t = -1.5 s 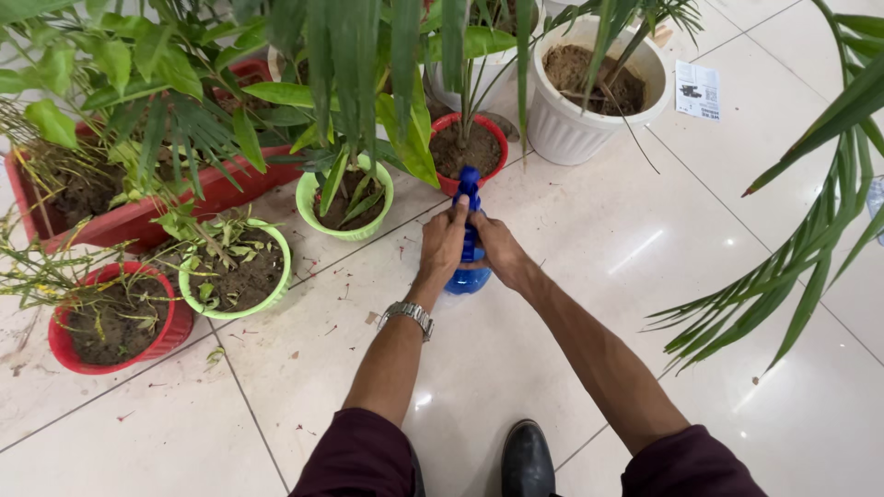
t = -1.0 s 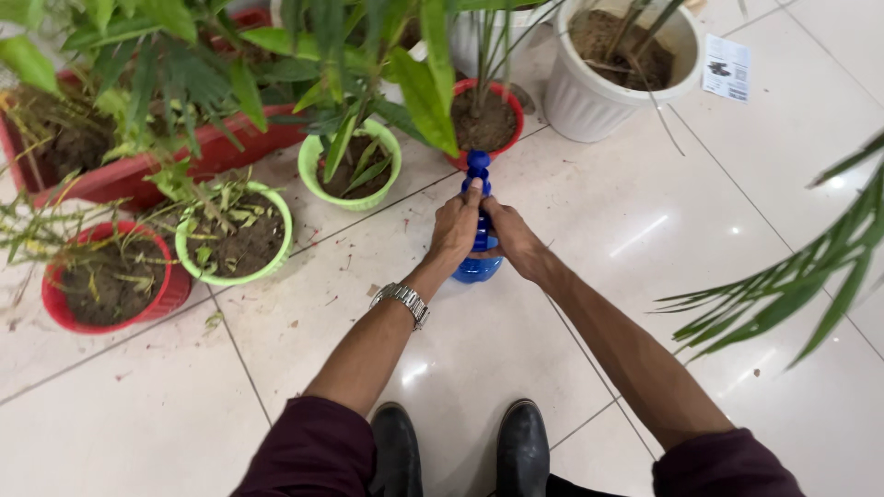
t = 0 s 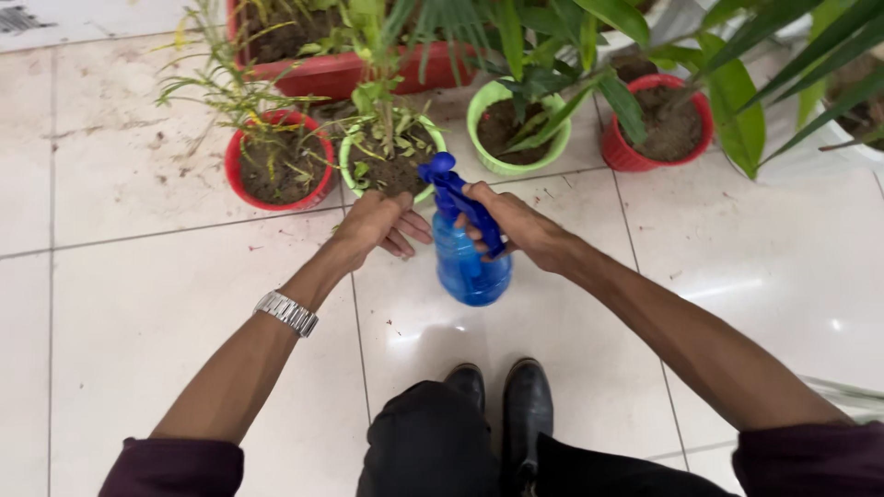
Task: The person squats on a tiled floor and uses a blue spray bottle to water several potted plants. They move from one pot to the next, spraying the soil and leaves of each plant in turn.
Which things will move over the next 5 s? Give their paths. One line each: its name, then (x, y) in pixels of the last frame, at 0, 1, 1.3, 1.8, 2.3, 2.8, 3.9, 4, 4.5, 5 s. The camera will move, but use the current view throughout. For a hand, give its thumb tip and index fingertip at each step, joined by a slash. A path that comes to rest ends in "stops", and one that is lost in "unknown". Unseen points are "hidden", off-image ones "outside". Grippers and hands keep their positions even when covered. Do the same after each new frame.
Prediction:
blue spray bottle: (468, 240) (440, 251) (410, 235) (397, 236) (401, 234) (401, 223) (406, 221) (406, 221) (373, 215) (391, 228)
left hand: (409, 197)/(422, 227) (353, 188)/(341, 188) (356, 216)/(349, 212) (343, 178)/(337, 177) (338, 138)/(343, 114) (327, 145)/(345, 121) (260, 89)/(267, 79) (251, 104)/(261, 94) (215, 102)/(251, 86) (341, 181)/(326, 136)
right hand: (471, 188)/(466, 228) (435, 192)/(439, 231) (412, 181)/(411, 212) (396, 187)/(406, 228) (396, 188)/(403, 224) (403, 172)/(406, 208) (389, 178)/(403, 223) (389, 178)/(403, 222) (369, 170)/(380, 215) (377, 191)/(394, 233)

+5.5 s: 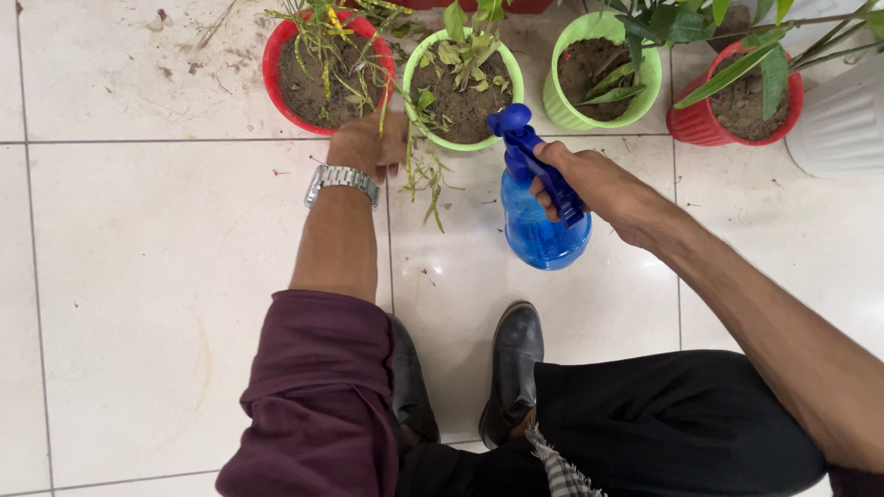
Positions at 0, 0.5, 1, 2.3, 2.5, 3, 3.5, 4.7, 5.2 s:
blue spray bottle: (541, 197) (534, 209) (538, 203) (534, 192) (535, 192) (541, 194) (542, 195) (522, 206) (520, 197)
left hand: (399, 157)/(395, 162) (377, 163)/(375, 172) (396, 161)/(396, 163) (412, 82)/(425, 94) outside/(380, 13) outside outside/(410, 3) (422, 115)/(419, 108) (411, 130)/(402, 121)

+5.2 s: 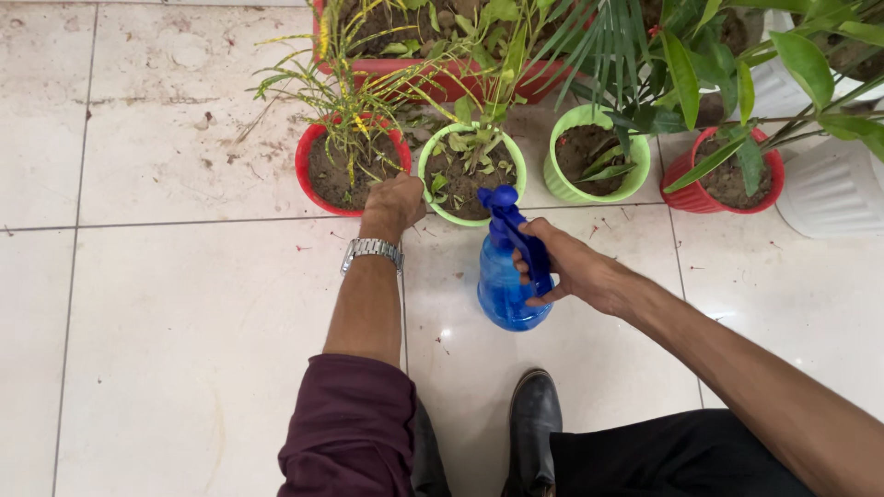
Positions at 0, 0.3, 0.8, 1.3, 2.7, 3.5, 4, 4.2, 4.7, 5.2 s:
blue spray bottle: (512, 266) (515, 272) (521, 268) (519, 274) (518, 277) (521, 272) (519, 265) (530, 264) (528, 262) (528, 256)
left hand: (418, 205)/(410, 197) (422, 205)/(412, 194) (419, 200)/(412, 191) (419, 195)/(411, 184) (416, 192)/(411, 181) (412, 186)/(406, 175) (411, 182)/(404, 171) (412, 184)/(405, 173) (414, 181)/(407, 171) (465, 172)/(457, 186)

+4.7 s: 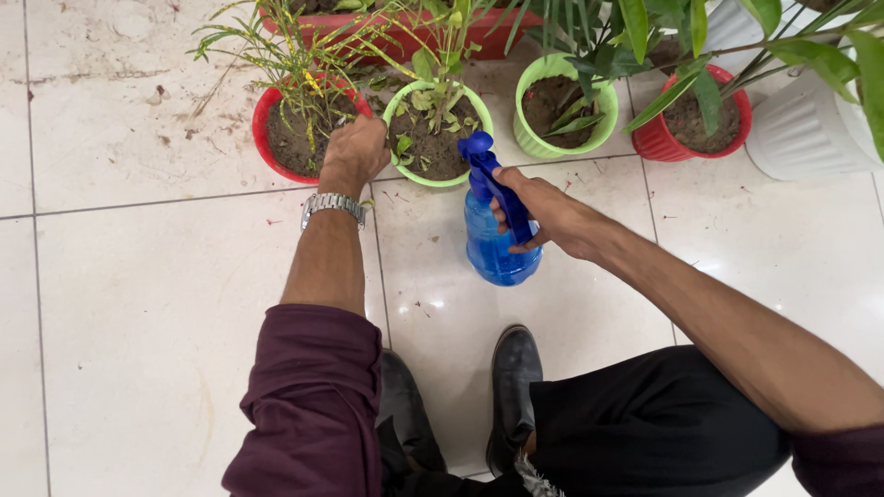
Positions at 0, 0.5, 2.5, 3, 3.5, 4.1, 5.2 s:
blue spray bottle: (499, 218) (498, 211) (506, 193) (506, 185) (503, 203) (482, 214) (486, 201)
left hand: (383, 147)/(375, 137) (428, 129)/(423, 146) (523, 102)/(523, 82) unknown
right hand: (504, 175)/(498, 208) (502, 171)/(496, 204) (528, 130)/(516, 166) (529, 133)/(518, 168) (515, 157)/(507, 194) (490, 174)/(488, 208) (497, 159)/(494, 197)

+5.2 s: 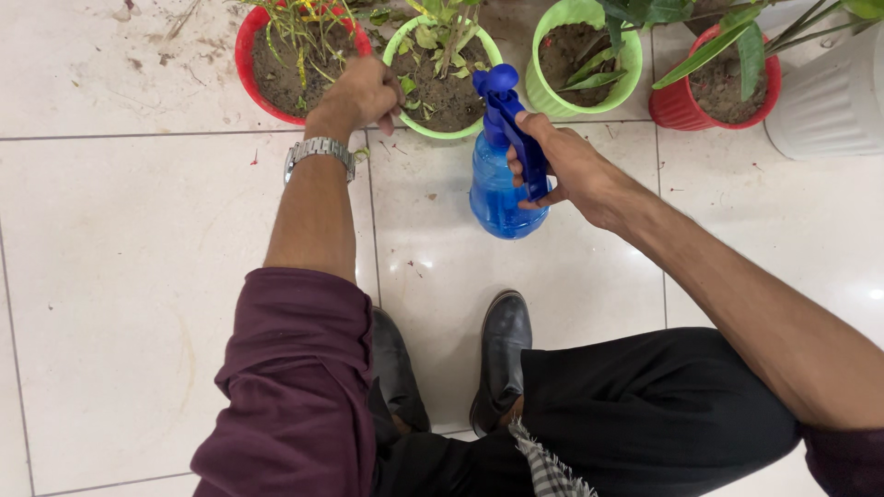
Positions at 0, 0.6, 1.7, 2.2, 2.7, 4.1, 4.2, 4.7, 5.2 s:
left hand: (387, 96)/(397, 105) (393, 100)/(387, 112) (412, 76)/(397, 115) (395, 135)/(389, 146) (376, 136)/(377, 147) stops
right hand: (525, 116)/(515, 160) (523, 123)/(515, 168) (504, 127)/(501, 171) (497, 117)/(493, 162) (507, 124)/(503, 167) (527, 116)/(514, 152) (525, 119)/(514, 155) stops

